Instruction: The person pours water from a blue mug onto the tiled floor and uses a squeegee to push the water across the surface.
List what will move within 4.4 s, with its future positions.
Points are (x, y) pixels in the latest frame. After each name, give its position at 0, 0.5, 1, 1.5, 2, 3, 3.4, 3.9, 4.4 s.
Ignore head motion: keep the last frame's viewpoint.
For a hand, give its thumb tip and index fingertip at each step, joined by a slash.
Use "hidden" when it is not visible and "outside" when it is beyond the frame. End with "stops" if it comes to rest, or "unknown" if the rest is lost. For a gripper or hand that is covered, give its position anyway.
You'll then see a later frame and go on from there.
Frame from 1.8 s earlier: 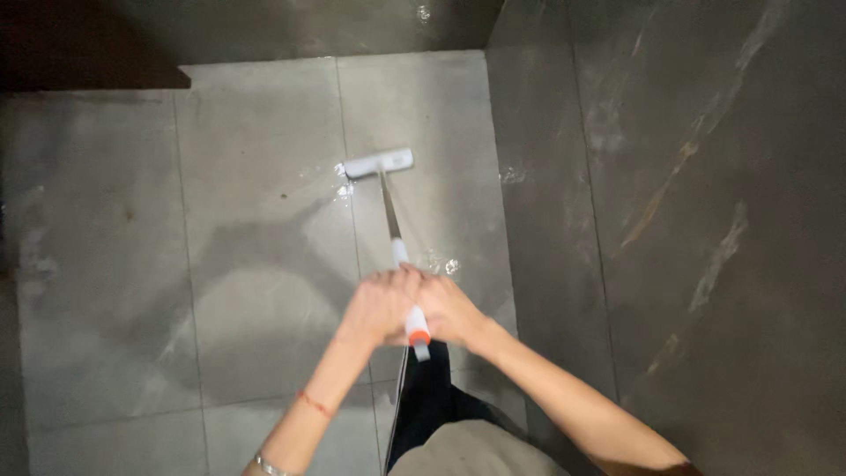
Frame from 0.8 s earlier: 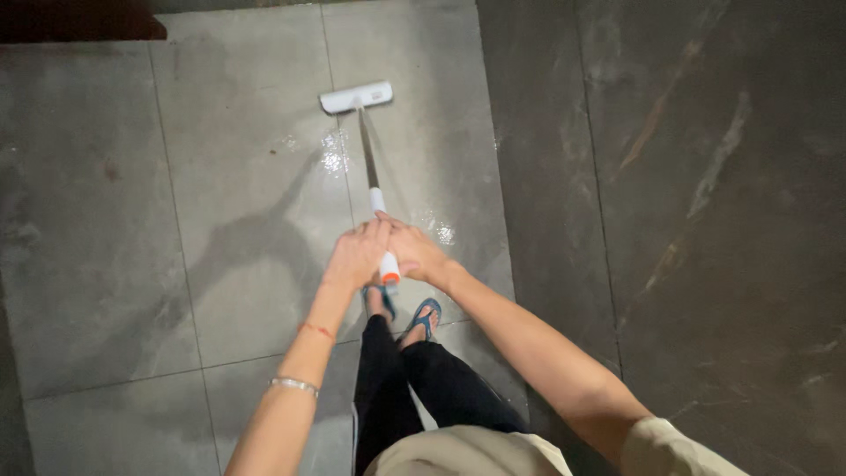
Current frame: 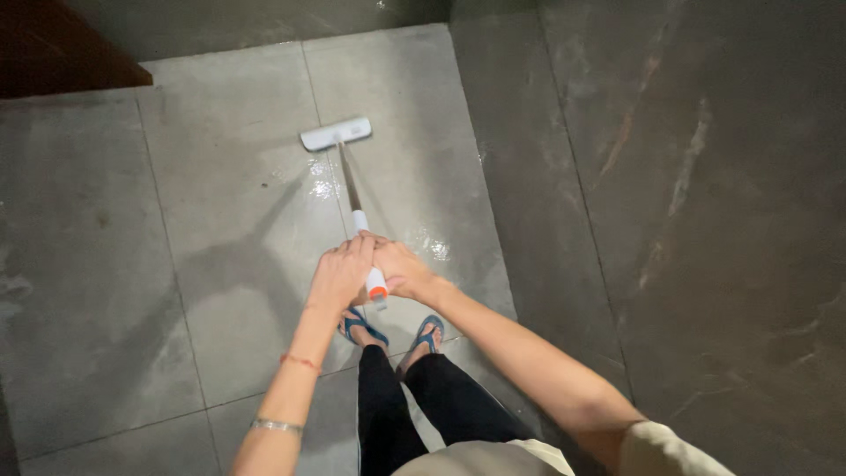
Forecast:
white long-handled floor squeegee: (354, 198) (364, 208) (370, 225) (357, 216) (357, 185) (352, 123) (357, 128) (348, 133) (346, 143)
left hand: (397, 281)/(364, 246) (410, 298)/(383, 256) (428, 325)/(399, 286) (408, 299)/(383, 265) (403, 269)/(375, 236) (402, 203)/(376, 171) (410, 201)/(384, 173) (404, 212)/(376, 179) (407, 223)/(383, 195)
right hand: (364, 280)/(356, 252) (378, 299)/(366, 273) (394, 322)/(384, 294) (376, 297)/(371, 272) (375, 267)/(374, 248) (371, 203)/(364, 184) (394, 209)/(379, 190) (378, 215)/(363, 194) (376, 225)/(371, 203)

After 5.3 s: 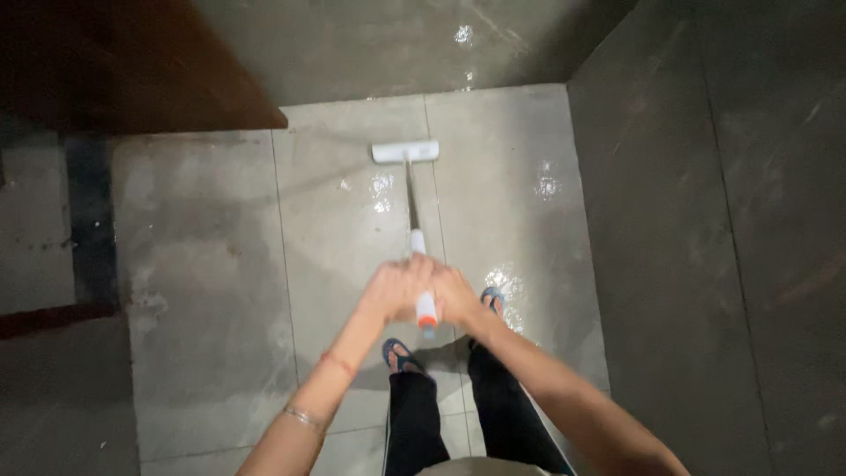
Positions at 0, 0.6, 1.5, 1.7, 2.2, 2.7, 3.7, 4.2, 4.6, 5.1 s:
white long-handled floor squeegee: (414, 218) (386, 221) (388, 244) (389, 228) (381, 225) (378, 230) (369, 202) (362, 208) (355, 225) (355, 238)
left hand: (441, 302)/(424, 266) (424, 303)/(404, 268) (425, 317)/(413, 282) (437, 310)/(440, 284) (412, 309)/(414, 268) (406, 316)/(401, 278) (401, 285)/(399, 249) (402, 289)/(403, 252) (381, 303)/(384, 268) (390, 318)/(390, 285)
right hand: (416, 299)/(411, 274) (396, 307)/(386, 274) (398, 316)/(388, 281) (402, 304)/(398, 265) (386, 307)/(377, 282) (382, 319)/(374, 292) (375, 286)/(374, 251) (374, 282)/(374, 245) (359, 298)/(360, 271) (366, 314)/(364, 282)

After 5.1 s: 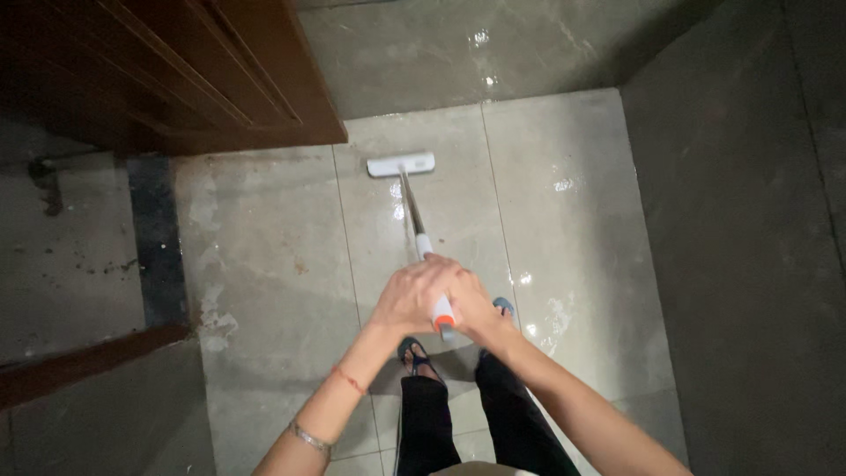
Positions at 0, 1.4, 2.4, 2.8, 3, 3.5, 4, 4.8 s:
white long-handled floor squeegee: (416, 222) (430, 199) (448, 237) (450, 216) (457, 238) (470, 241) (467, 228) (486, 236)
left hand: (454, 302)/(453, 269) (467, 279)/(465, 248) (484, 321)/(481, 286) (489, 290)/(487, 260) (499, 319)/(497, 288) (517, 309)/(509, 275) (512, 297)/(505, 263) (530, 321)/(532, 283)
right hand: (427, 298)/(424, 268) (440, 276)/(437, 256) (458, 327)/(459, 308) (460, 295)/(462, 278) (469, 320)/(465, 292) (490, 312)/(485, 288) (485, 299)/(486, 285) (505, 316)/(502, 296)

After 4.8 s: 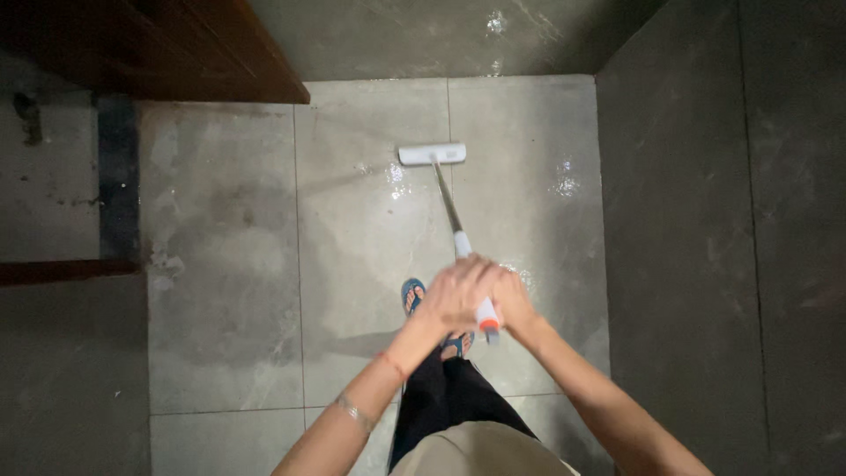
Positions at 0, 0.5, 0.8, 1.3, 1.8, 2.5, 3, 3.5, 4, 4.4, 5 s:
white long-handled floor squeegee: (455, 221) (462, 209) (465, 171) (470, 173) (479, 183) (489, 158) (499, 162) (499, 163) (493, 176) (506, 214) (489, 225)
left hand: (491, 305)/(495, 268) (504, 287)/(503, 256) (499, 250)/(498, 216) (508, 251)/(507, 217) (522, 259)/(520, 223) (529, 231)/(526, 196) (532, 242)/(530, 201) (532, 242)/(528, 203) (522, 258)/(521, 221) (555, 299)/(554, 261) (530, 300)/(527, 265)
right hand: (470, 301)/(469, 283) (481, 280)/(485, 265) (470, 251)/(474, 220) (483, 246)/(489, 236) (495, 257)/(501, 247) (500, 232)/(505, 223) (505, 238)/(504, 217) (500, 246)/(501, 206) (503, 254)/(490, 224) (525, 291)/(523, 267) (503, 300)/(507, 289)

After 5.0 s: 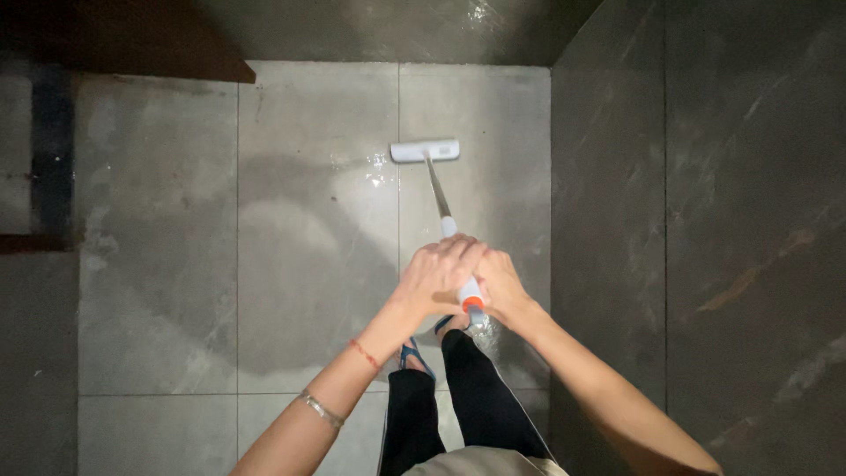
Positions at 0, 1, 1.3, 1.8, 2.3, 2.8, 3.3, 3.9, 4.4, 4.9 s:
white long-handled floor squeegee: (443, 206) (428, 198) (429, 202) (429, 226) (440, 236) (441, 246) (438, 252) (436, 250) (439, 248) (446, 241)
left hand: (479, 281)/(477, 247) (445, 286)/(449, 249) (447, 288)/(450, 251) (450, 312)/(455, 275) (456, 312)/(463, 282) (462, 322)/(466, 291) (463, 322)/(466, 291) (457, 329)/(460, 292) (460, 332)/(465, 295) (466, 319)/(467, 283)
right hand: (454, 282)/(460, 271) (432, 285)/(433, 268) (420, 284)/(420, 248) (426, 303)/(421, 269) (433, 308)/(431, 281) (441, 316)/(438, 298) (447, 316)/(445, 304) (437, 320)/(434, 297) (444, 318)/(442, 295) (447, 311)/(445, 281)

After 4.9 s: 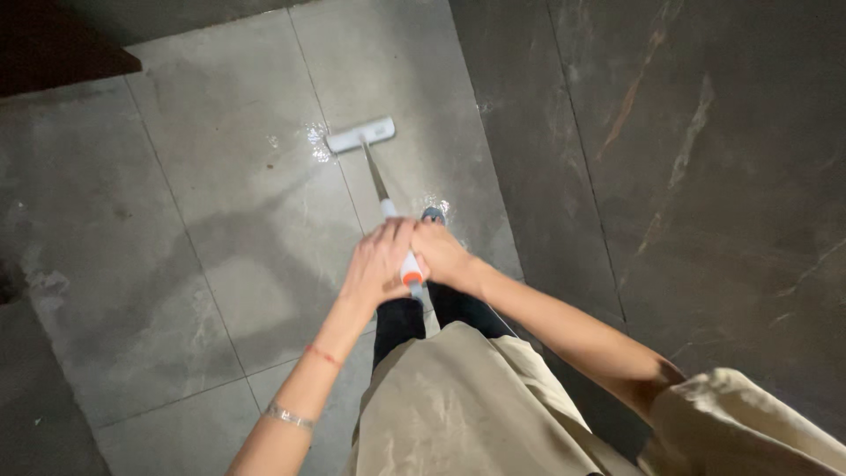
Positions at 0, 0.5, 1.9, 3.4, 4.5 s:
white long-handled floor squeegee: (381, 190) (367, 164) (390, 186) (340, 184) (337, 183)
left hand: (419, 258)/(411, 224) (405, 262)/(369, 193) (305, 215)/(320, 235) (390, 235)/(376, 232) (398, 235)/(372, 225)
right hand: (405, 259)/(395, 232) (379, 242)/(364, 210) (424, 250)/(419, 226) (363, 260)/(356, 243) (364, 265)/(354, 245)

